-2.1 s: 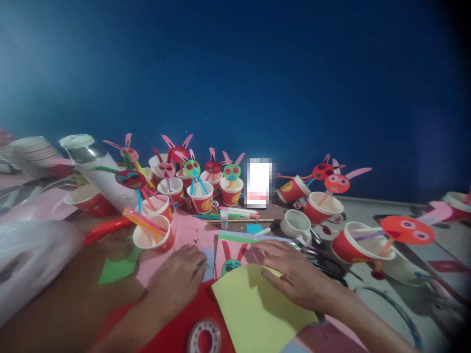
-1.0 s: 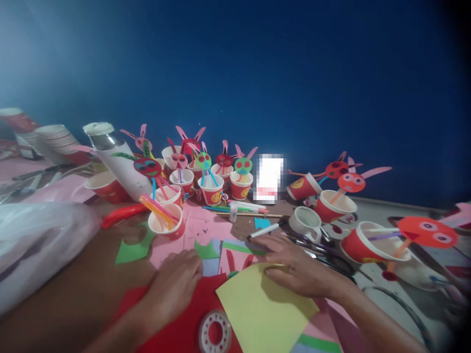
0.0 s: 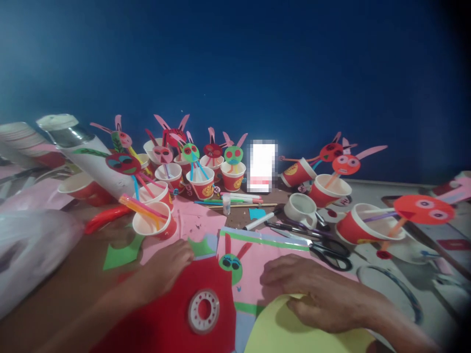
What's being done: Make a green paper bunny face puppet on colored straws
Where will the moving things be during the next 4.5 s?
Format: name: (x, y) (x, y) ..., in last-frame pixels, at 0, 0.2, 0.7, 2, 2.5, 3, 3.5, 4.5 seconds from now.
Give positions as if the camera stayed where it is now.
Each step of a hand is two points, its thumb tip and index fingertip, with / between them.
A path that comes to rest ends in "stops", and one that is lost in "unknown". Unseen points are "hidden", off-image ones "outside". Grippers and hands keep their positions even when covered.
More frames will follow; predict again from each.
yellow paper sheet: (302, 333) (301, 334) (299, 336) (265, 307) (284, 334) (272, 329) (254, 328) (238, 291)
green paper bunny face with red ears: (230, 268) (230, 268) (230, 268) (223, 262) (233, 256) (239, 261) (240, 260) hidden
left hand: (186, 260)/(191, 268) (188, 264)/(194, 275) (225, 264)/(226, 274) (213, 249)/(207, 259) (223, 254)/(224, 258) (226, 255)/(228, 258) (222, 253)/(227, 256) (224, 258)/(229, 255)
right hand: (301, 307)/(263, 301) (301, 306)/(264, 302) (296, 305)/(263, 299) (266, 269)/(253, 264) (293, 334)/(274, 336) (276, 334)/(253, 329) (273, 316)/(248, 301) (259, 248)/(256, 268)

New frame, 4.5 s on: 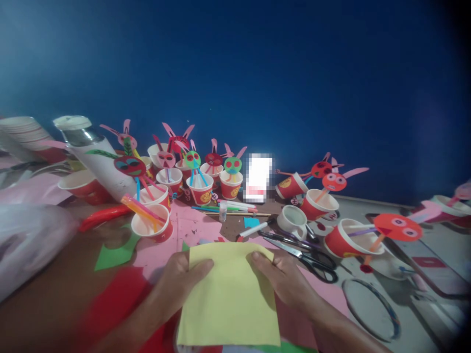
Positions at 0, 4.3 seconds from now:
yellow paper sheet: (230, 294) (65, 281)
black-handled scissors: (306, 258) outside
left hand: (218, 261)/(223, 260) (140, 322)/outside
right hand: (252, 253)/(248, 274) outside

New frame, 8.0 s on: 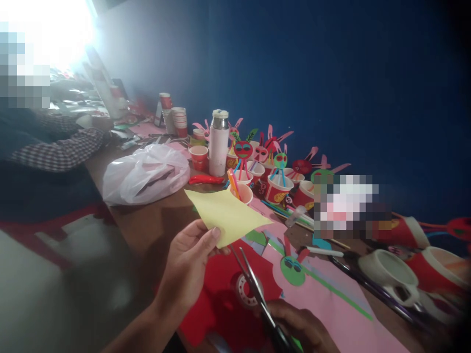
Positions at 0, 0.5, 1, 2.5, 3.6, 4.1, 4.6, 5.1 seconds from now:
yellow paper sheet: (227, 215) (234, 218) (241, 226) (245, 227) (231, 238) (233, 236) (238, 236) (234, 238)
black-handled scissors: hidden (266, 310) (268, 310) (270, 309) (275, 308) (275, 306) (277, 308) (274, 310)
left hand: (218, 228)/(221, 219) (235, 237)/(236, 224) (244, 248)/(244, 232) (248, 250)/(243, 232) (251, 251)/(261, 250) (252, 255)/(259, 274) (251, 256)/(262, 266) (249, 264)/(257, 279)

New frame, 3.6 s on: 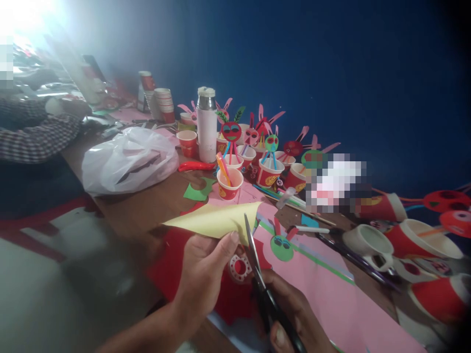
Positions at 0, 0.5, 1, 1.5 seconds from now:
left hand: (238, 232)/(248, 230) (240, 235)/(246, 253) (238, 236)/(249, 245) (237, 244)/(244, 258)
right hand: (271, 334)/(249, 277) (272, 327)/(250, 276) (271, 331)/(248, 289) (267, 325)/(246, 284)

